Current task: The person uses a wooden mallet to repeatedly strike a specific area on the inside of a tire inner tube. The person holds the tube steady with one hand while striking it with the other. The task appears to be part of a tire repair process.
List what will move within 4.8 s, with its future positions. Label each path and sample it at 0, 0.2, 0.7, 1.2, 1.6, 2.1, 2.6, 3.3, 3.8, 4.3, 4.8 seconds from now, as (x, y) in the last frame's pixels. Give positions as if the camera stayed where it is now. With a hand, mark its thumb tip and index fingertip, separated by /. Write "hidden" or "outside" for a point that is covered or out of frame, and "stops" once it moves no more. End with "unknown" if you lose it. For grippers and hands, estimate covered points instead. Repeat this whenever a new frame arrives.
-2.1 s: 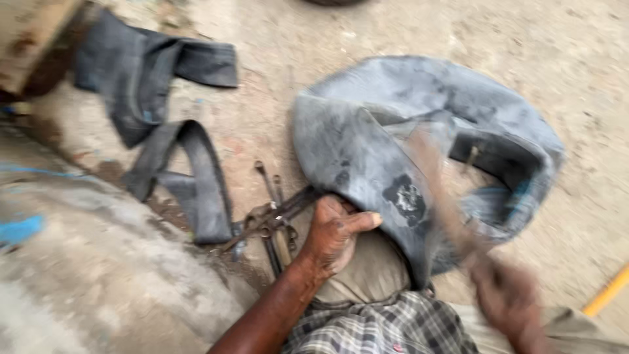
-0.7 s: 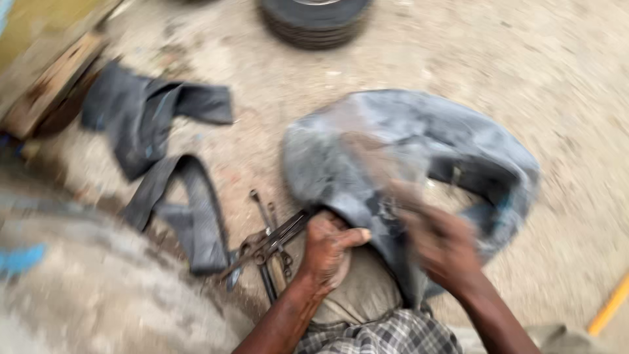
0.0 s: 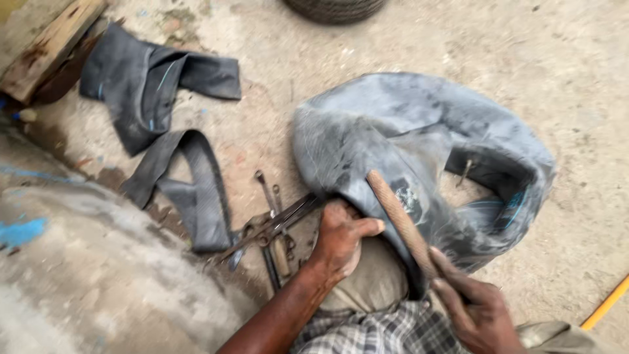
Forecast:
large grey inner tube: (418, 167) (422, 161) (425, 177) (430, 183) (424, 183) (420, 178) (415, 178) (429, 177) (427, 175) (431, 172) (434, 171)
long rusty brown rasp: (411, 236) (383, 159) (463, 213) (425, 232) (423, 277) (450, 244) (452, 249) (378, 178) (373, 174) (371, 156) (388, 162)
left hand: (373, 229)/(372, 200) (374, 224)/(374, 203) (375, 172)/(362, 177) (372, 253)/(366, 250) (383, 272)/(385, 239) (391, 264)/(391, 232) (395, 263)/(391, 255) (390, 256)/(393, 227) (378, 250)/(379, 245) (374, 252)/(378, 227) (362, 249)/(371, 224)
right hand: (432, 268)/(430, 235) (413, 197)/(410, 169) (468, 256)/(472, 230) (435, 277)/(440, 250) (444, 310)/(446, 277) (468, 280)/(471, 247) (459, 293)/(464, 262) (425, 229)/(424, 203) (426, 228)/(421, 202) (434, 210)/(438, 186) (429, 215)/(425, 192)

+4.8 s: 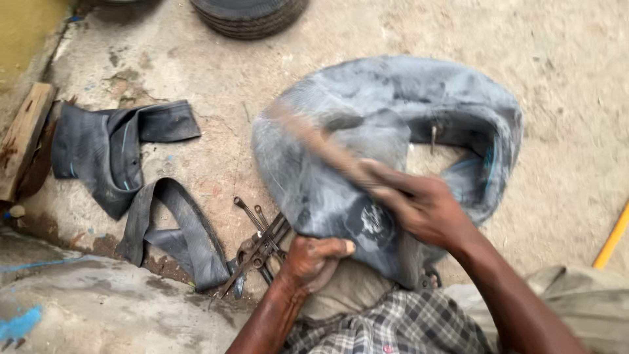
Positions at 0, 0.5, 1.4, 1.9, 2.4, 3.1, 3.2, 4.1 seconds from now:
long rusty brown rasp: (339, 157) (363, 143) (341, 159) (356, 151) (433, 138) (402, 184) (388, 199) (328, 160)
left hand: (339, 249)/(340, 222) (353, 252)/(353, 219) (340, 246)/(348, 208) (337, 245)/(344, 208) (334, 247)/(335, 212) (339, 211)/(318, 190) (350, 222)/(343, 195) (360, 231)/(355, 219)
right hand: (392, 197)/(384, 176) (399, 186)/(399, 161) (387, 197)/(377, 174) (405, 197)/(395, 173) (444, 200)/(441, 171) (421, 229)/(422, 202) (410, 240)/(409, 209) (390, 208)/(385, 182)

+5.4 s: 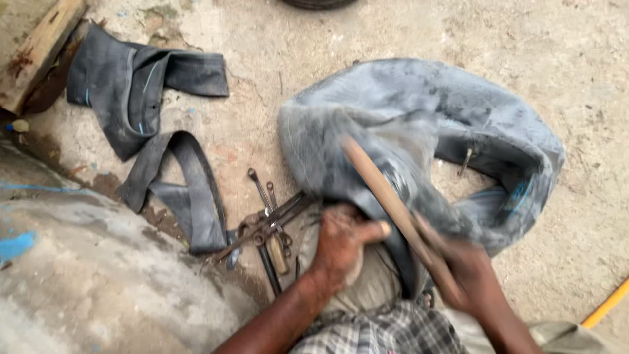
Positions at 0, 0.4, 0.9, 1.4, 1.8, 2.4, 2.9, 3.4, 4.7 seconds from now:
long rusty brown rasp: (391, 205) (419, 234) (421, 238) (419, 230) (442, 168) (412, 220) (454, 190) (400, 234) (405, 144)
left hand: (381, 232)/(377, 218) (383, 228)/(378, 215) (384, 227)/(383, 216) (387, 221)/(382, 212) (382, 220)/(375, 202) (382, 220)/(378, 202) (387, 228)/(382, 210) (373, 228)/(352, 208) (375, 227)/(379, 213)
right hand: (426, 256)/(423, 221) (454, 266)/(449, 231) (455, 266)/(454, 242) (449, 265)/(446, 228) (458, 219)/(459, 188) (440, 255)/(442, 221) (471, 249)/(475, 218) (420, 272)/(420, 240) (426, 197)/(423, 171)

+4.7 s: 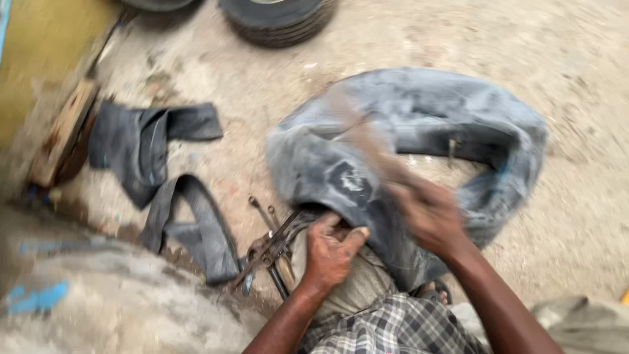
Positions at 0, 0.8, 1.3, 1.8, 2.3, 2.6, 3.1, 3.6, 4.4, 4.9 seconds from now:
large grey inner tube: (385, 169) (390, 168) (388, 164) (389, 165) (392, 163) (391, 168) (392, 169) (388, 167) (395, 162) (397, 162)
long rusty brown rasp: (371, 149) (391, 242) (390, 227) (385, 215) (381, 200) (429, 185) (423, 192) (412, 193) (351, 162) (347, 161)
left hand: (360, 231)/(362, 217) (374, 239)/(368, 239) (367, 246)/(369, 230) (371, 245)/(365, 240) (372, 247)/(372, 225) (379, 240)/(370, 208) (381, 242)/(375, 218) (379, 243)/(378, 221) (371, 238)/(373, 211) (377, 236)/(375, 207)
right hand: (401, 194)/(394, 171) (420, 278)/(417, 248) (407, 264)/(404, 229) (414, 256)/(408, 222) (410, 248)/(407, 221) (433, 234)/(432, 209) (436, 236)/(439, 207) (424, 238)/(425, 207) (389, 205)/(382, 183) (390, 196)/(382, 174)

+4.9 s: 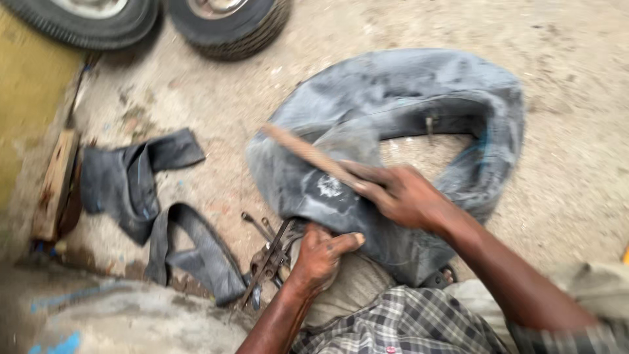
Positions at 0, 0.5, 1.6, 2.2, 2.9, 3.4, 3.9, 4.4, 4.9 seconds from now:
long rusty brown rasp: (322, 162) (330, 167) (406, 181) (392, 206) (387, 212) (390, 207) (386, 219) (390, 209) (381, 208)
left hand: (360, 235)/(356, 205) (364, 237)/(359, 213) (307, 174)/(296, 202) (279, 264)/(302, 258) (311, 268)/(321, 246) (352, 242)/(350, 223) (361, 250)/(355, 228) (373, 252)/(371, 230) (369, 252)/(365, 233)
right hand: (371, 191)/(361, 169) (382, 197)/(371, 181) (429, 217)/(428, 192) (421, 251)/(418, 219) (426, 252)/(424, 222) (428, 247)/(420, 216) (427, 252)/(413, 219) (433, 248)/(417, 213) (420, 239)/(405, 210)

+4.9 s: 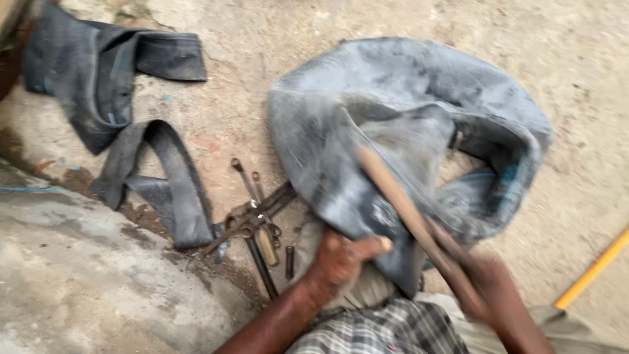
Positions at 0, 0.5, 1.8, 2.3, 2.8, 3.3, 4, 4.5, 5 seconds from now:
long rusty brown rasp: (403, 206) (411, 213) (398, 143) (398, 135) (379, 137) (365, 139) (438, 218) (433, 210) (455, 200)
left hand: (376, 246)/(376, 226) (374, 240)/(373, 225) (378, 241)/(376, 213) (379, 240)/(375, 196) (379, 235)/(381, 209) (375, 236)/(376, 206) (381, 240)/(385, 210) (381, 239)/(384, 220) (379, 236)/(374, 202)
right hand: (433, 250)/(429, 217) (443, 259)/(433, 221) (439, 201)/(431, 176) (433, 192)/(432, 161) (415, 192)/(412, 162) (410, 195)/(398, 167) (455, 260)/(456, 222) (455, 245)/(457, 218) (473, 247)/(474, 218)

